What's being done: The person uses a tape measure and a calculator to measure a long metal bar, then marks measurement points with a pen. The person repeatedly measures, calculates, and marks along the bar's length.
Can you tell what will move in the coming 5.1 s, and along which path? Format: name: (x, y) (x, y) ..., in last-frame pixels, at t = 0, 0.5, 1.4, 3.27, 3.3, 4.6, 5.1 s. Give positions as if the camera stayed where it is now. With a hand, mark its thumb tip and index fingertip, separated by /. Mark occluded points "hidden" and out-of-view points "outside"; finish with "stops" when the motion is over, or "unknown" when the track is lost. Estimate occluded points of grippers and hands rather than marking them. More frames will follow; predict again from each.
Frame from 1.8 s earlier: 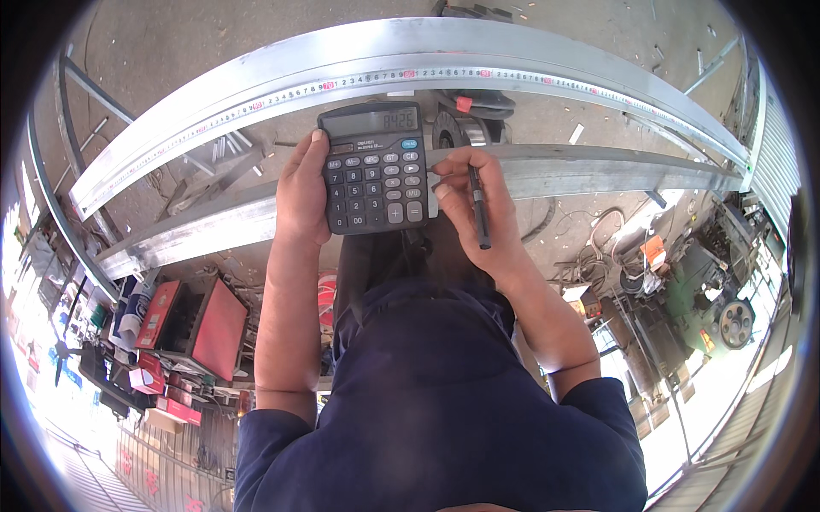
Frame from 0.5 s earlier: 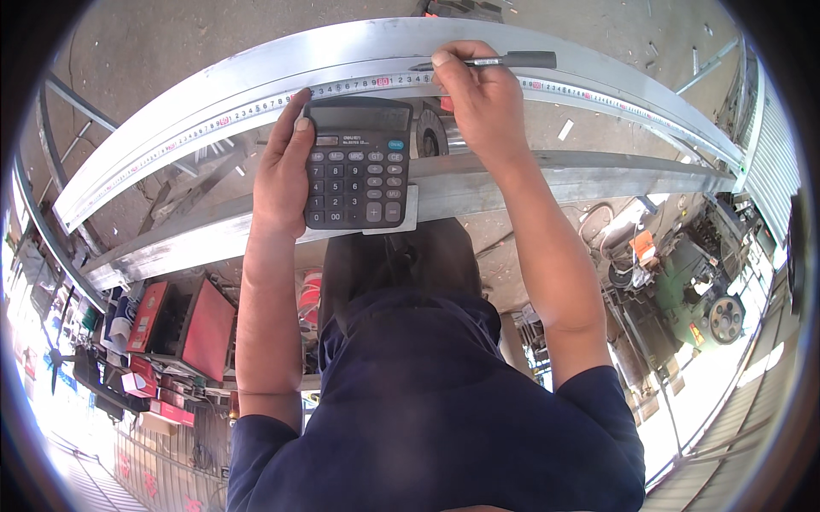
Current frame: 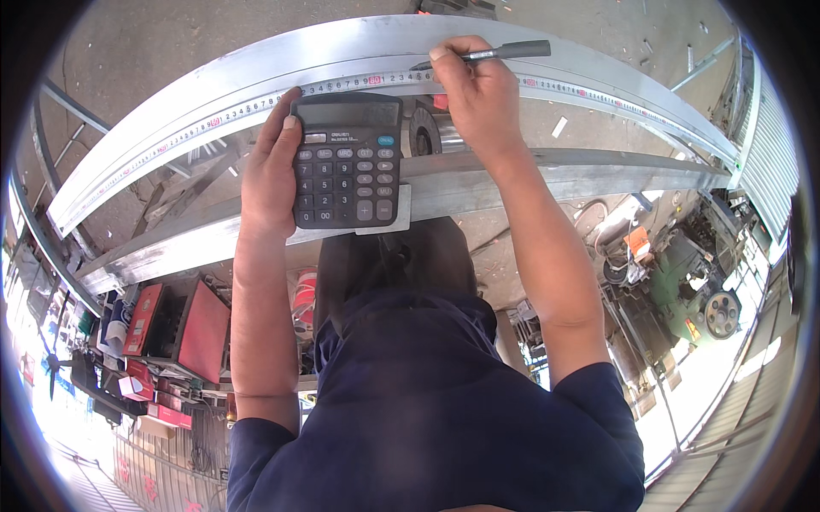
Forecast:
black desktop calculator: (347, 161) (346, 160) (347, 160) (347, 160) (347, 160) (366, 169) (425, 190)
black marker pen: (486, 55) (488, 53) (483, 55) (484, 53) (484, 53) (468, 229) (568, 242)
left hand: (291, 118)/(303, 95) (288, 117)/(302, 94) (290, 115)/(303, 94) (290, 114)/(302, 92) (290, 114)/(302, 92) (302, 121)/(342, 115) (361, 155)/(390, 142)
right hand: (436, 53)/(437, 60) (440, 52)/(441, 58) (433, 55)/(439, 61) (433, 52)/(439, 57) (433, 52)/(439, 57) (421, 224)/(440, 191) (546, 225)/(540, 194)

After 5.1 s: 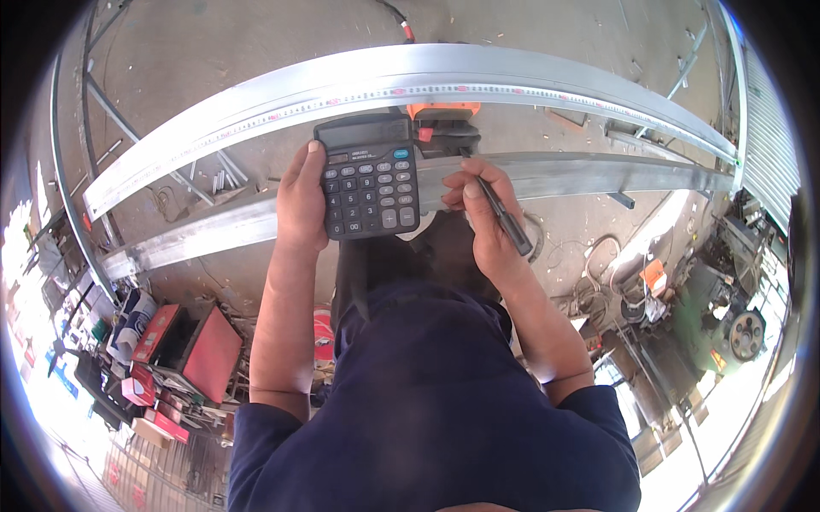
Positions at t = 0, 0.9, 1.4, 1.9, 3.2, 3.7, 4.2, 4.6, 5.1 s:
black desktop calculator: (369, 177) (383, 168) stops
black marker pen: (497, 207) (477, 81) (465, 75) (466, 74) (465, 73) (464, 72) (465, 73) (469, 72) (503, 131)
left hand: (314, 147)/(342, 141) (359, 128)/(350, 106) (354, 131)/(348, 108) (354, 128)/(348, 106) (354, 127)/(349, 105) (354, 127)/(347, 106) (353, 128)/(348, 106) (352, 129)/(347, 107) (347, 125)/(355, 112)
right hand: (468, 190)/(462, 166) (440, 80)/(442, 81) (428, 76)/(435, 78) (429, 75)/(436, 79) (426, 75)/(434, 79) (426, 74)/(434, 79) (425, 75)/(434, 81) (430, 72)/(436, 77) (467, 120)/(468, 105)

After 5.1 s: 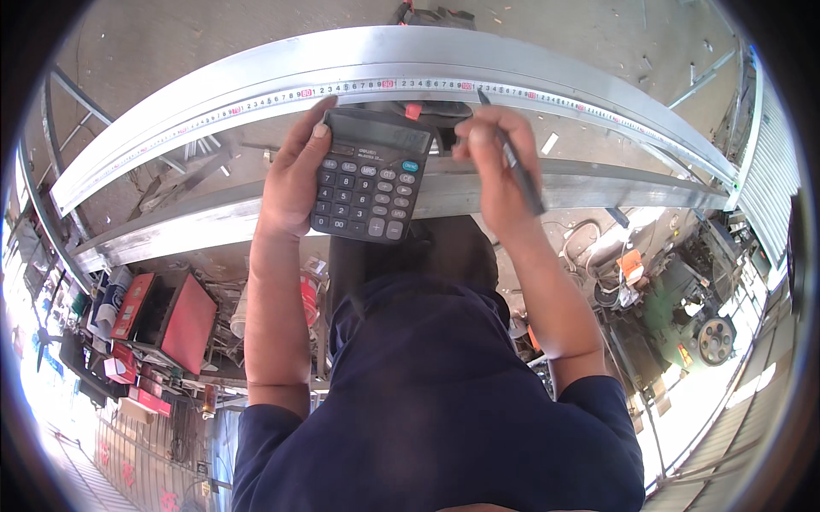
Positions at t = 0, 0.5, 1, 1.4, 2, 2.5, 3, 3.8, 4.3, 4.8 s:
black desktop calculator: (368, 177) (397, 184) (417, 189) (421, 180) (409, 169) stops
black marker pen: (511, 154) (487, 232) (512, 229) (541, 212) (532, 90) (525, 82) stops
left hand: (323, 126)/(334, 104) (345, 143)/(368, 139) (371, 148)/(386, 137) (378, 138)/(385, 123) (381, 120)/(370, 91) stops
right hand: (470, 136)/(473, 113) (442, 235)/(455, 206) (477, 226)/(486, 196) (520, 194)/(516, 173) (498, 77)/(487, 77) (485, 75)/(484, 78) (482, 73)/(484, 77) stops

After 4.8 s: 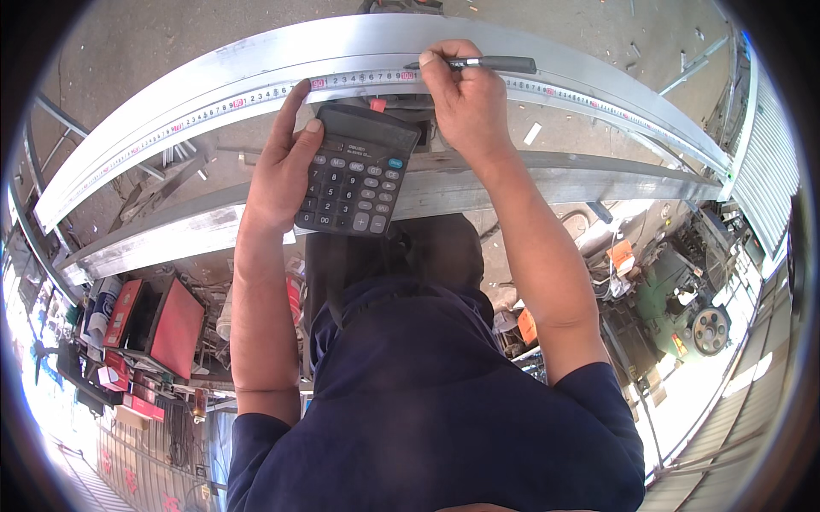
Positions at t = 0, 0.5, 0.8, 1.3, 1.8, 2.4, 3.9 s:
black desktop calculator: (355, 170) (356, 171) (356, 170) (357, 174) (382, 200) (413, 220) (418, 177)
black marker pen: (473, 63) (474, 61) (474, 62) (520, 108) (477, 247) (529, 254) (575, 161)
left hand: (316, 123)/(311, 92) (316, 124)/(311, 91) (315, 124)/(311, 92) (307, 125)/(317, 103) (320, 166)/(349, 154) (348, 186)/(381, 169) (380, 129)/(369, 98)
right hand: (422, 60)/(430, 65) (423, 58)/(431, 63) (424, 60)/(431, 63) (471, 84)/(464, 71) (429, 251)/(441, 220) (503, 246)/(508, 217) (552, 142)/(534, 128)

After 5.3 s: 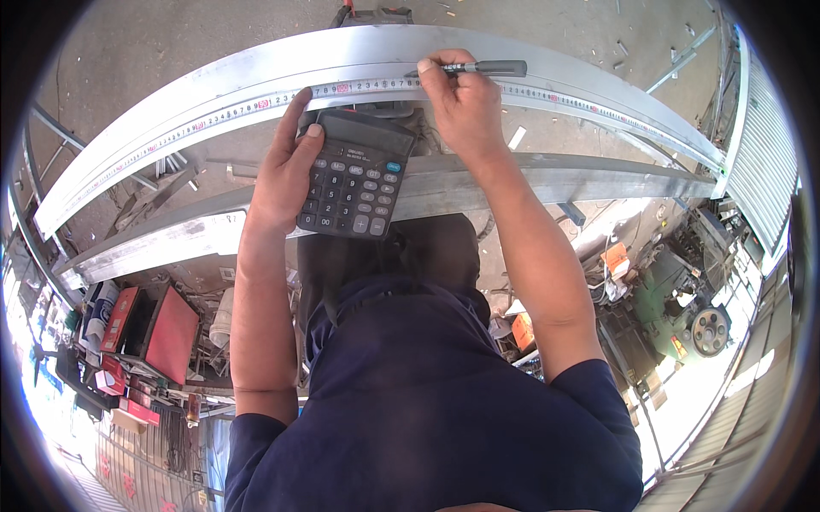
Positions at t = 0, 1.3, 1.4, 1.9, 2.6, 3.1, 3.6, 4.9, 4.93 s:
black desktop calculator: (354, 175) (353, 176) (353, 176) (352, 176) (357, 184) (391, 200) (401, 199) (402, 165) (402, 164)
black marker pen: (469, 68) (465, 68) (465, 68) (465, 68) (481, 182) (477, 236) (489, 239) (544, 99) (542, 94)
left hand: (317, 128)/(312, 100) (315, 128)/(310, 100) (315, 128)/(310, 99) (315, 128)/(310, 100) (304, 145)/(328, 137) (335, 165)/(363, 157) (346, 163)/(370, 155) (369, 119)/(358, 86) (369, 119)/(359, 86)
right hand: (421, 66)/(430, 74) (417, 67)/(426, 76) (417, 66)/(426, 76) (418, 66)/(426, 72) (442, 165)/(447, 141) (436, 239)/(447, 205) (448, 243)/(458, 208) (509, 91)/(495, 91) (504, 83)/(492, 84)

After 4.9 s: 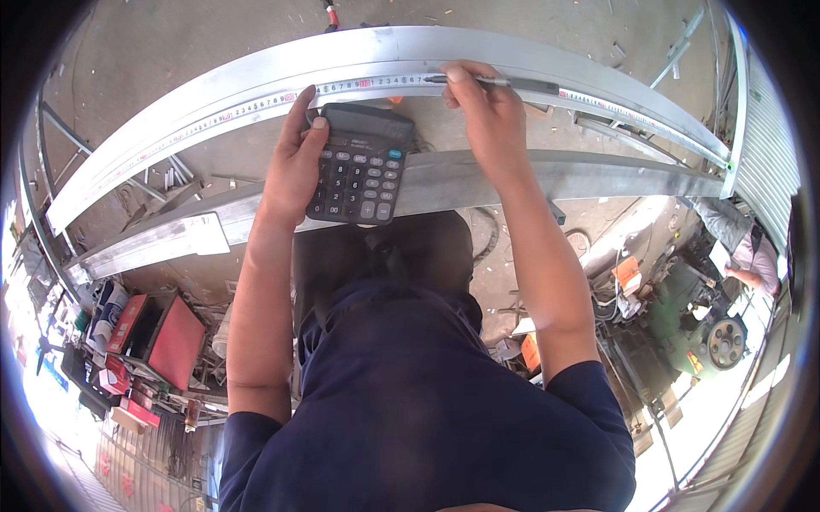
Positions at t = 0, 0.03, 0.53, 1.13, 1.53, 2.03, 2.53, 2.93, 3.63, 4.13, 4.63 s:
black desktop calculator: (359, 165) (358, 165) (358, 166) (356, 165) (355, 166) (355, 166) (356, 166) (356, 167) (366, 238) (419, 308) (388, 341)
black marker pen: (493, 82) (491, 78) (475, 58) (463, 57) (461, 57) (460, 57) (460, 57) (467, 57) (477, 253) (507, 329) (473, 367)
left hand: (320, 122)/(316, 93) (320, 122)/(316, 93) (323, 120)/(317, 93) (323, 119)/(318, 95) (322, 119)/(317, 96) (321, 120)/(318, 95) (322, 119)/(318, 95) (321, 120)/(317, 96) (307, 213)/(332, 200) (362, 300)/(385, 276) (331, 339)/(351, 317)
right hand: (450, 77)/(443, 81) (444, 70)/(439, 75) (430, 58)/(430, 64) (417, 60)/(422, 64) (416, 61)/(423, 65) (416, 63)/(424, 66) (416, 63)/(423, 65) (421, 58)/(426, 60) (444, 249)/(451, 223) (476, 333)/(482, 310) (444, 372)/(447, 351)

